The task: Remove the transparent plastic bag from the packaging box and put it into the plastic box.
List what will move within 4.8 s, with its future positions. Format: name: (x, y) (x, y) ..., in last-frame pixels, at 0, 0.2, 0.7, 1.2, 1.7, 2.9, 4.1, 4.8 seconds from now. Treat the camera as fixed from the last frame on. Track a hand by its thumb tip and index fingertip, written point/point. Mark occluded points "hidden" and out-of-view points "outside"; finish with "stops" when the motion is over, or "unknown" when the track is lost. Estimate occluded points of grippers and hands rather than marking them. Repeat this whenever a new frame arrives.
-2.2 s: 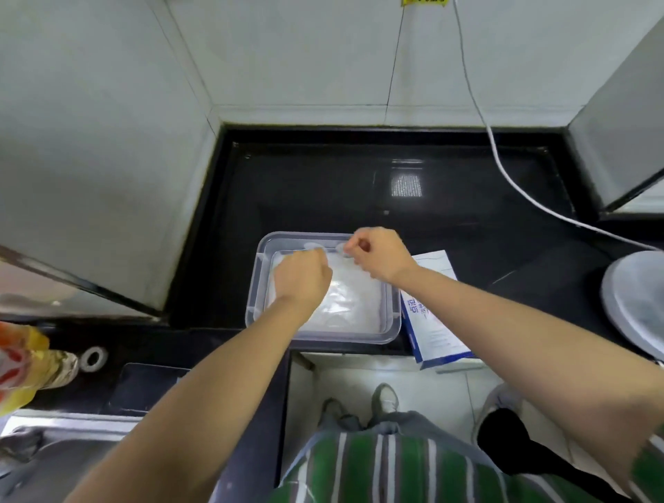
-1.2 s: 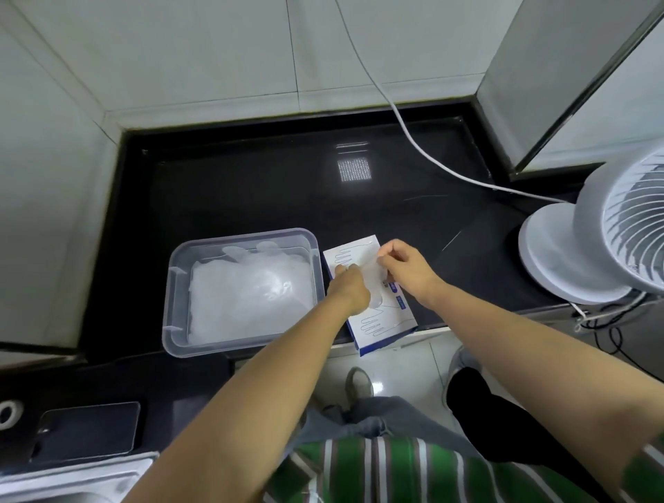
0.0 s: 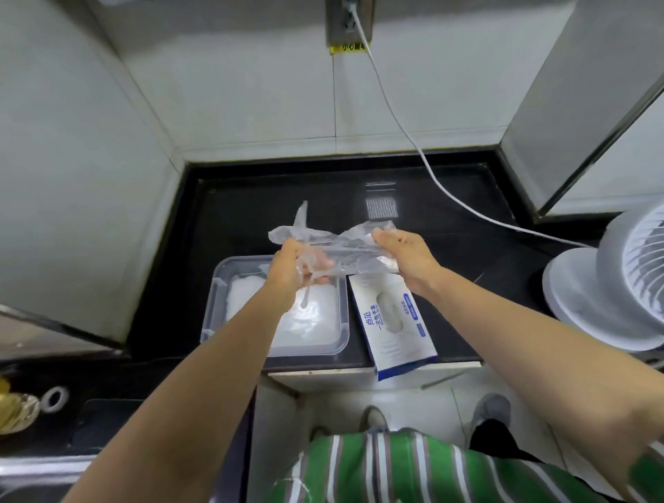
transparent plastic glove: (337, 250) (310, 262) (271, 292) (283, 303) (286, 309) (288, 306) hidden hidden
left hand: (304, 244)/(322, 253) (305, 244)/(304, 248) (227, 269)/(232, 282) (279, 308)/(279, 296) (285, 322)/(279, 298) (265, 301)/(267, 294) (376, 285)/(372, 270) (388, 333)/(387, 291)
right hand: (370, 231)/(368, 250) (338, 238)/(346, 253) (322, 263)/(320, 272) (303, 288)/(307, 273) (300, 316)/(298, 305) (302, 292)/(297, 288) (385, 305)/(385, 308) (413, 285)/(410, 291)

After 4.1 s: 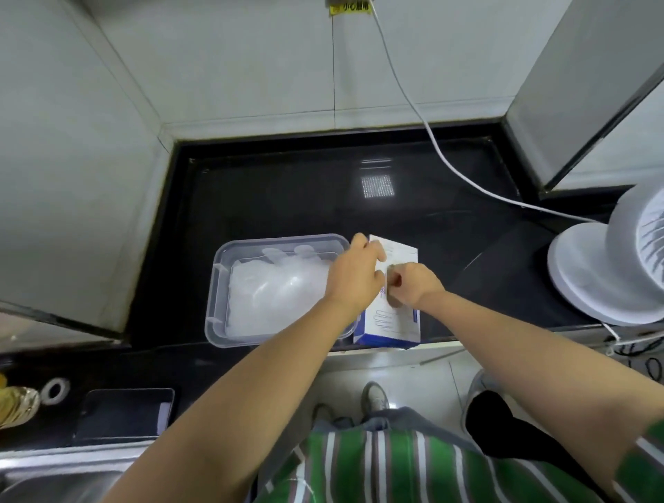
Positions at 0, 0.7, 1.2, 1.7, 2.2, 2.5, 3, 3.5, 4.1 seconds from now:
white and blue cardboard glove box: (389, 291) (407, 291) (412, 293) (412, 293) (412, 293) (412, 293) (406, 293) stops
transparent plastic glove: hidden (410, 277) (408, 267) (407, 270) (402, 249) (408, 251) (387, 234) (370, 252) (315, 233)
left hand: (383, 266)/(379, 251) (395, 314)/(392, 271) (408, 269)/(402, 270) (396, 260)/(397, 264) (395, 266)/(397, 276) (386, 256)/(389, 261) (351, 230)/(354, 235) (324, 241)/(333, 245) (290, 224)/(322, 243)
right hand: (391, 286)/(391, 289) (420, 265)/(417, 271) (420, 266)/(413, 266) (419, 274)/(419, 277) (405, 264)/(405, 252) (416, 264)/(423, 251) (411, 288)/(408, 294) (412, 228)/(400, 259) (329, 235)/(299, 208)

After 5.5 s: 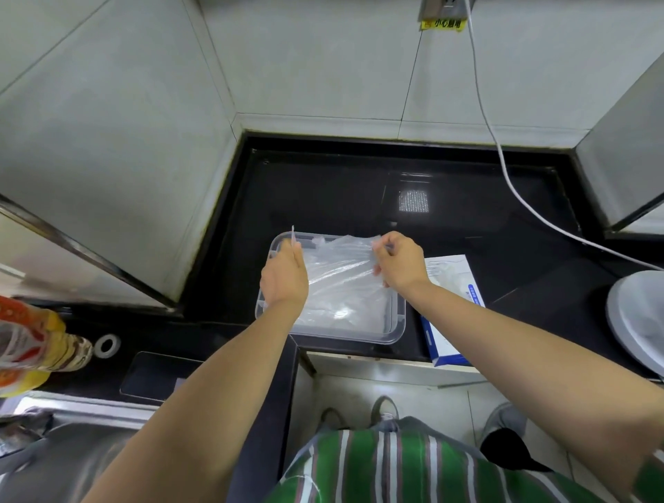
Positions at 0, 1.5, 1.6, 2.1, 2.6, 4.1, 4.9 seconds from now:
transparent plastic glove: (338, 272) (333, 294) (333, 295) hidden hidden hidden hidden
transparent plastic glove: hidden hidden hidden hidden (448, 265) (422, 248) (357, 245)
left hand: (294, 241)/(292, 251) (310, 326)/(319, 274) (311, 326)/(320, 275) (360, 273)/(353, 281) (369, 271)/(362, 284) (386, 235)/(394, 237) (336, 250)/(338, 256)
right hand: (381, 244)/(376, 245) (363, 333)/(340, 273) (360, 332)/(340, 275) (417, 241)/(414, 246) (453, 269)/(459, 282) (444, 258)/(432, 250) (381, 218)/(384, 231)

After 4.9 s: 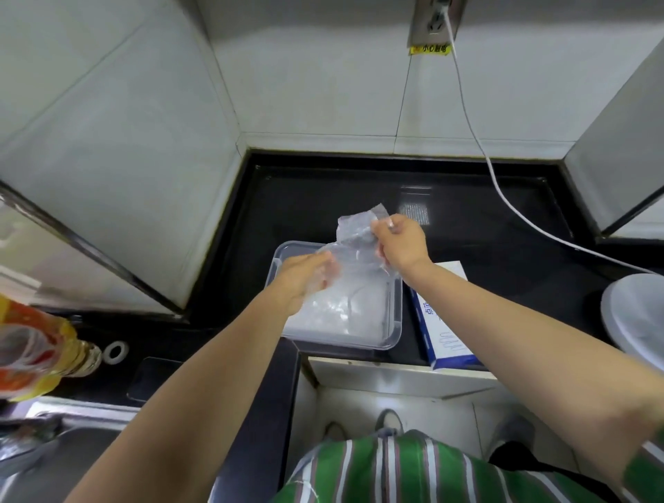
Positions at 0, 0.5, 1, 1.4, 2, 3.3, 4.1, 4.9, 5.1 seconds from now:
white and blue cardboard glove box: (444, 316) (444, 316) (444, 316) (444, 316) (444, 316) (444, 316) (445, 300) (441, 319) (442, 320)
transparent plastic glove: (355, 251) (339, 275) (344, 291) (340, 296) (343, 301) hidden hidden hidden hidden
transparent plastic glove: hidden hidden hidden hidden hidden hidden hidden (458, 291) (470, 280)
left hand: (334, 255)/(337, 261) (282, 238)/(274, 233) (331, 316)/(323, 286) (331, 324)/(326, 287) (337, 311)/(335, 309) (386, 269)/(381, 292) (428, 278)/(422, 260) (432, 328)/(435, 289) (445, 311)/(437, 292)
right hand: (376, 225)/(379, 237) (381, 253)/(378, 260) (365, 279)/(372, 260) (349, 297)/(351, 306) (364, 329)/(353, 292) (417, 254)/(419, 269) (450, 298)/(447, 300) (475, 275)/(473, 275) (491, 258)/(488, 257)

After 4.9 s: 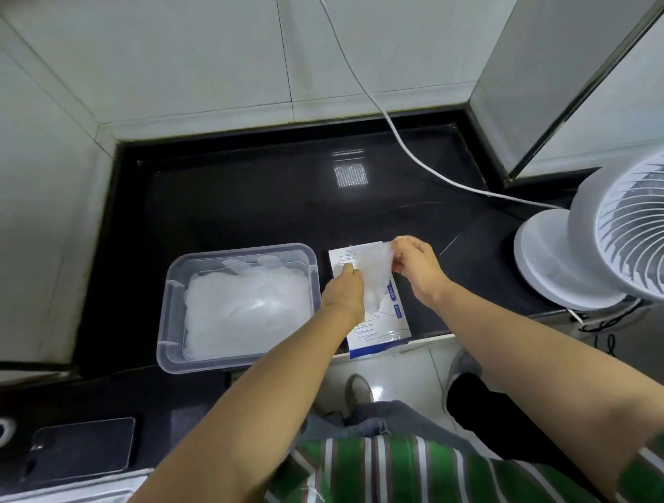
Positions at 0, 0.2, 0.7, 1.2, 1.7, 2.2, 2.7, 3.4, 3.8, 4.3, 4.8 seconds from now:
transparent plastic glove: (377, 271) (386, 258) (361, 277) (340, 285) (279, 257) (221, 279) (234, 299) (258, 309) (259, 304) (263, 306) (259, 309)
left hand: (359, 313)/(358, 270) (368, 293)/(359, 273) (308, 214)/(352, 229) (316, 253)/(303, 211) (248, 229)/(239, 223) (215, 280)/(215, 276) (222, 285)/(213, 293) (254, 320)/(244, 282) (257, 324)/(247, 289) (251, 326)/(247, 287) (251, 312)/(248, 300)
right hand: (391, 249)/(388, 252) (402, 230)/(399, 230) (369, 239)/(366, 244) (315, 229)/(313, 237) (263, 245)/(259, 246) (224, 248)/(228, 243) (254, 262)/(263, 265) (276, 285)/(278, 268) (267, 307)/(262, 292) (282, 321)/(270, 282) (259, 305)/(257, 290)

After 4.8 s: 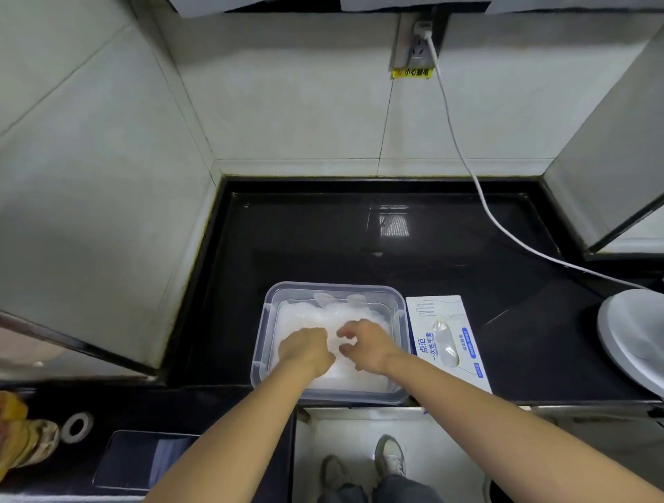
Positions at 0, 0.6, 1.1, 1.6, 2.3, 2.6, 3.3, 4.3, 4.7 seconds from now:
transparent plastic glove: hidden hidden hidden hidden (443, 337) (451, 312) (399, 313) (323, 329) (328, 345)
left hand: (330, 347)/(324, 335) (446, 340)/(443, 334) (435, 360)/(429, 344) (433, 356)/(431, 347) (434, 358)/(434, 351) (438, 354)/(435, 349) (388, 298)/(400, 300) (306, 310)/(304, 319) (316, 301)/(318, 314)
right hand: (340, 341)/(337, 326) (455, 348)/(444, 343) (452, 345)/(443, 340) (443, 336)/(444, 340) (445, 325)/(448, 328) (466, 287)/(467, 295) (437, 268)/(413, 276) (356, 301)/(357, 310) (345, 297)/(340, 295)

